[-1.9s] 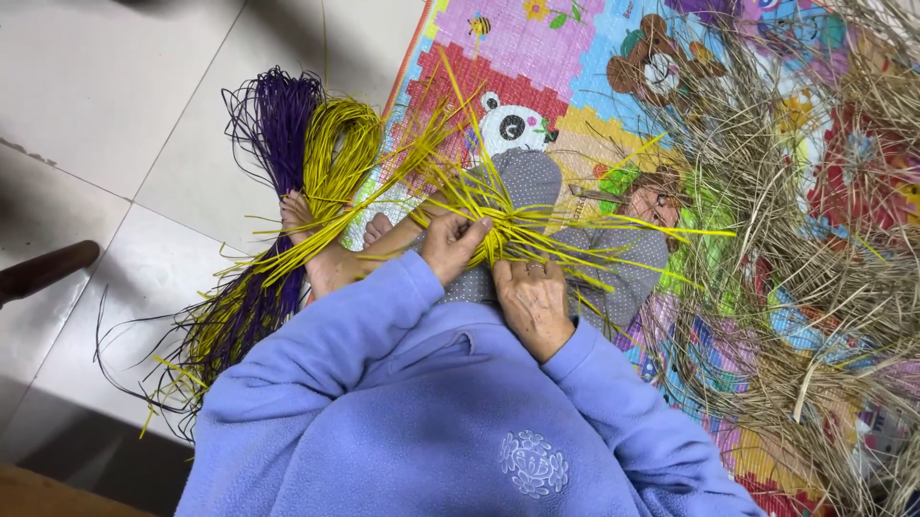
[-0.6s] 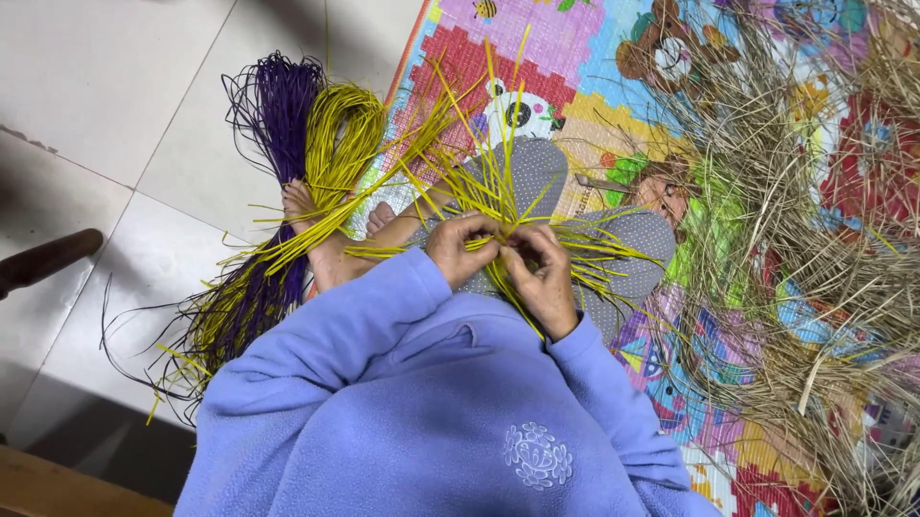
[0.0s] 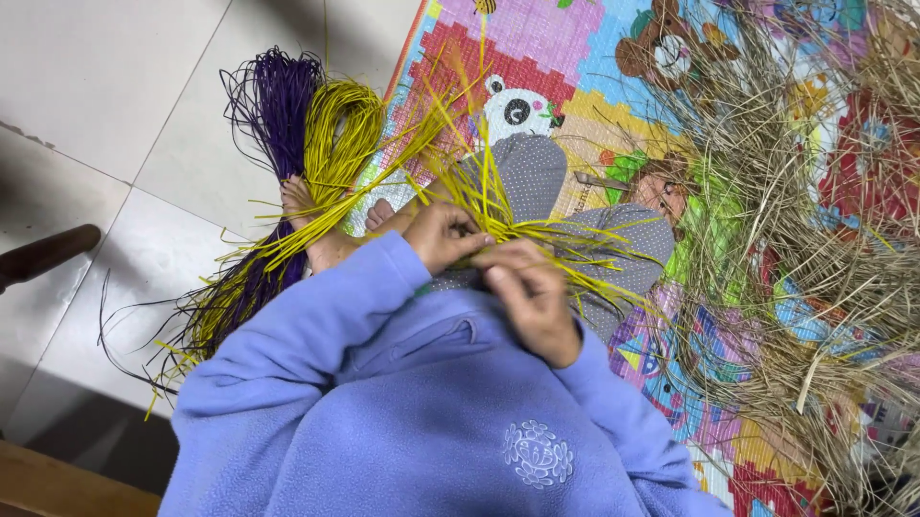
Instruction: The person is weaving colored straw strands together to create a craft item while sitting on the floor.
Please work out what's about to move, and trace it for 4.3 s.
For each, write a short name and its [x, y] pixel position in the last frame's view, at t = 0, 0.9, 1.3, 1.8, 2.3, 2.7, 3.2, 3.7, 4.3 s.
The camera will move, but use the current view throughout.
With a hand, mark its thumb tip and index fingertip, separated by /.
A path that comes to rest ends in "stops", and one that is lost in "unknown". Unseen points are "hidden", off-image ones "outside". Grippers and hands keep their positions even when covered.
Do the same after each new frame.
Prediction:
left hand: [485, 242]/[477, 241] [486, 244]/[483, 240] [496, 249]/[498, 243] [495, 252]/[490, 255] [486, 243]/[491, 238] stops
right hand: [494, 271]/[478, 262] [478, 267]/[496, 249] [499, 259]/[513, 244] [504, 259]/[500, 242] [505, 263]/[506, 266] [500, 269]/[495, 269] [515, 259]/[510, 254] [510, 262]/[509, 251] [505, 263]/[503, 256]

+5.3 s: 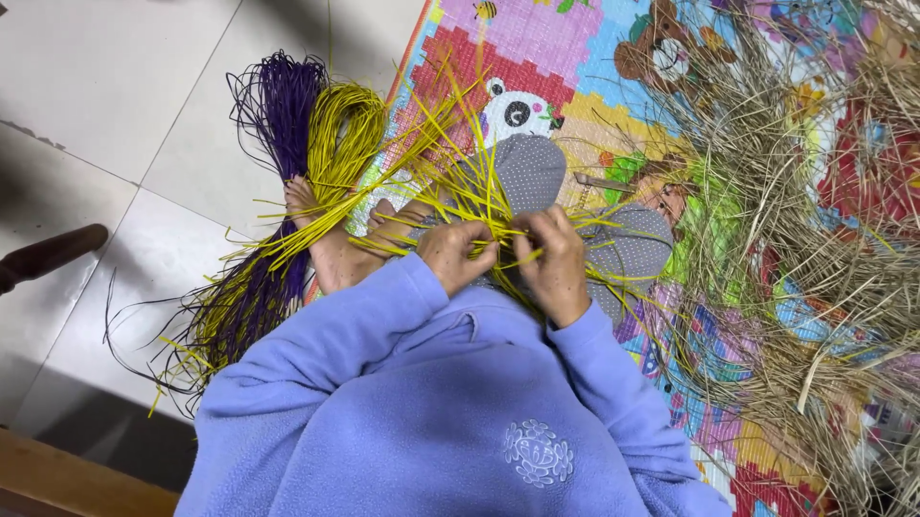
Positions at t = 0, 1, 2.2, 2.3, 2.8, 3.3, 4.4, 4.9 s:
right hand: [517, 232]/[515, 227] [485, 281]/[485, 282] [510, 230]/[510, 230] [527, 232]/[524, 224] [508, 251]/[518, 228] [504, 248]/[517, 232] [507, 250]/[511, 251] [884, 414]/[761, 400]

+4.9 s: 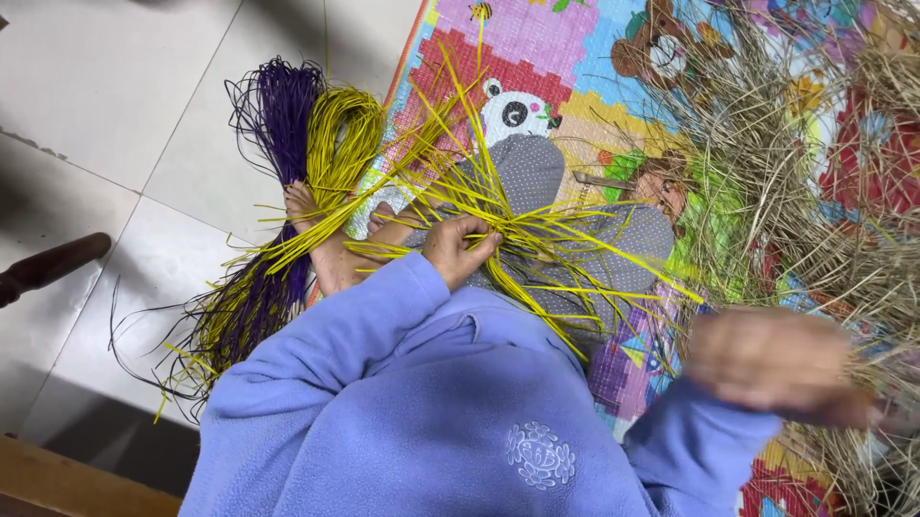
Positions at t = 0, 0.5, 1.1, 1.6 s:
right hand: [876, 412]/[755, 400] [511, 247]/[520, 236] [508, 225]/[514, 224] [503, 243]/[500, 228]

